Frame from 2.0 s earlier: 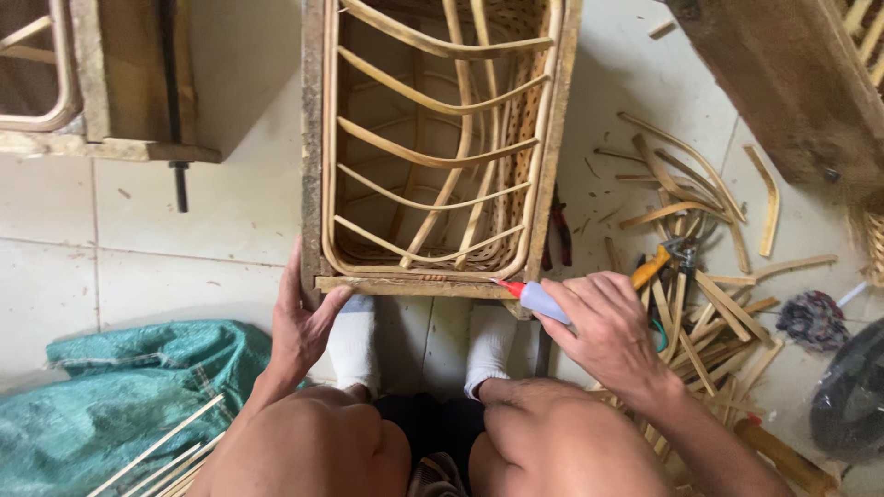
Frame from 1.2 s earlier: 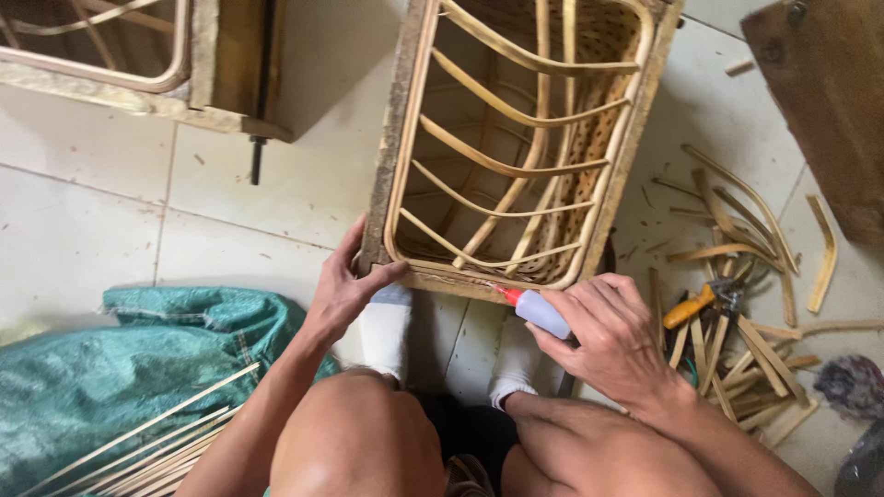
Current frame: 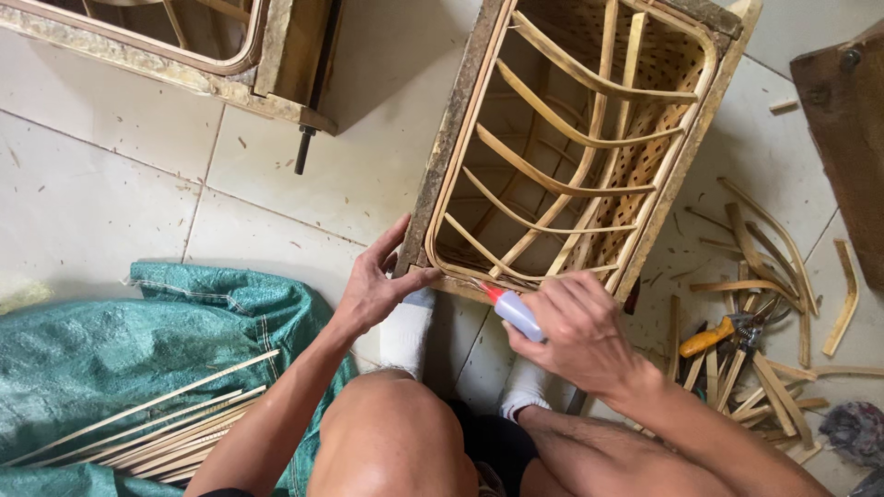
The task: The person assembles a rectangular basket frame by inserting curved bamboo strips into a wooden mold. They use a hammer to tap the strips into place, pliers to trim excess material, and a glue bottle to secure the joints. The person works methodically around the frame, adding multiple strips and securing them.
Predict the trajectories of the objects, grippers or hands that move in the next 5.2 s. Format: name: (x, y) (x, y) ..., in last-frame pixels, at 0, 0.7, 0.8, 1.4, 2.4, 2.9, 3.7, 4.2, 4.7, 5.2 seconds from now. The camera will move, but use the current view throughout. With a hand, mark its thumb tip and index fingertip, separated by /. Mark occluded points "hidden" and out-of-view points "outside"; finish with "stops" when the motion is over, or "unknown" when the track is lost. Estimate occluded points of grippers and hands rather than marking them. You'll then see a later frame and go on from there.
small white glue bottle with red nozzle: (517, 312) (534, 315) (536, 318) (503, 200) (515, 116) (503, 114) (529, 43) outside outside outside
right hand: (510, 323)/(529, 306) (532, 332)/(548, 305) (534, 332)/(550, 308) (522, 197)/(502, 172) (534, 93)/(515, 87) (510, 97)/(509, 87) (543, 10)/(541, 8) outside outside outside

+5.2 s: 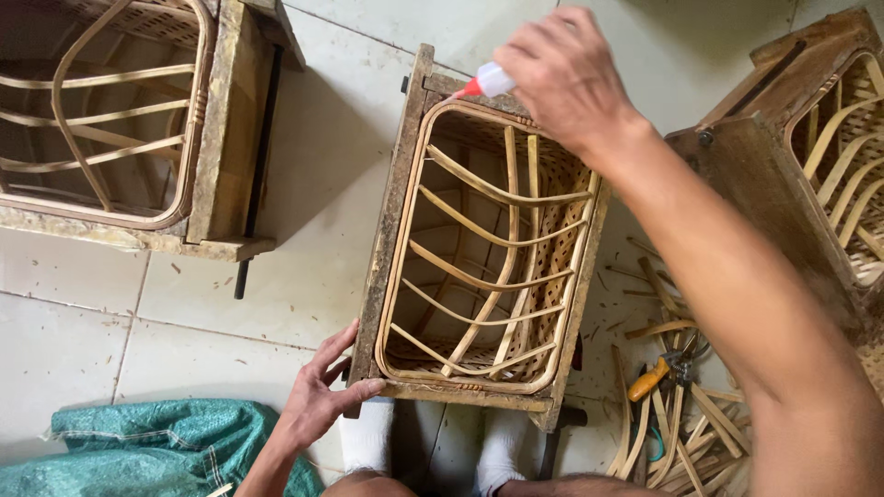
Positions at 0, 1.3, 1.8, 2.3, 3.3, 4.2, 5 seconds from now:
small white glue bottle with red nozzle: (495, 79) (546, 128) (578, 142) (589, 153) (603, 274) (583, 329) (568, 387)
left hand: (379, 388)/(359, 320) (377, 387)/(357, 319) (371, 387)/(352, 323) (364, 389)/(343, 326) (367, 389)/(351, 340) stops
right hand: (508, 64)/(513, 65) (554, 136)/(561, 123) (585, 151)/(591, 137) (599, 164)/(604, 150) (608, 274)/(588, 273) (595, 329)/(573, 333) (578, 388)/(561, 390)

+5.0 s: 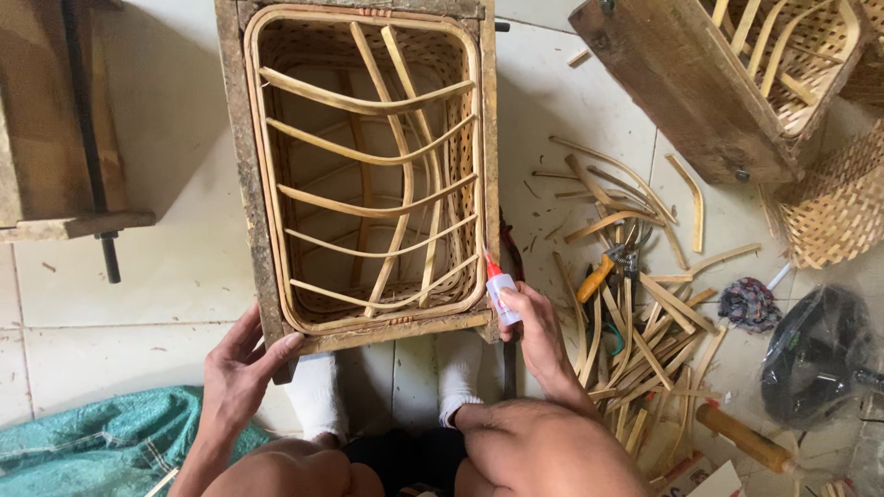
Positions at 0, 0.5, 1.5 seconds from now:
small white glue bottle with red nozzle: (503, 295) (516, 330) (472, 328)
left hand: (293, 340)/(267, 295) (319, 347)/(265, 300) (327, 336)/(277, 284)
right hand: (510, 294)/(498, 300) (514, 347)/(523, 309) (480, 339)/(475, 308)

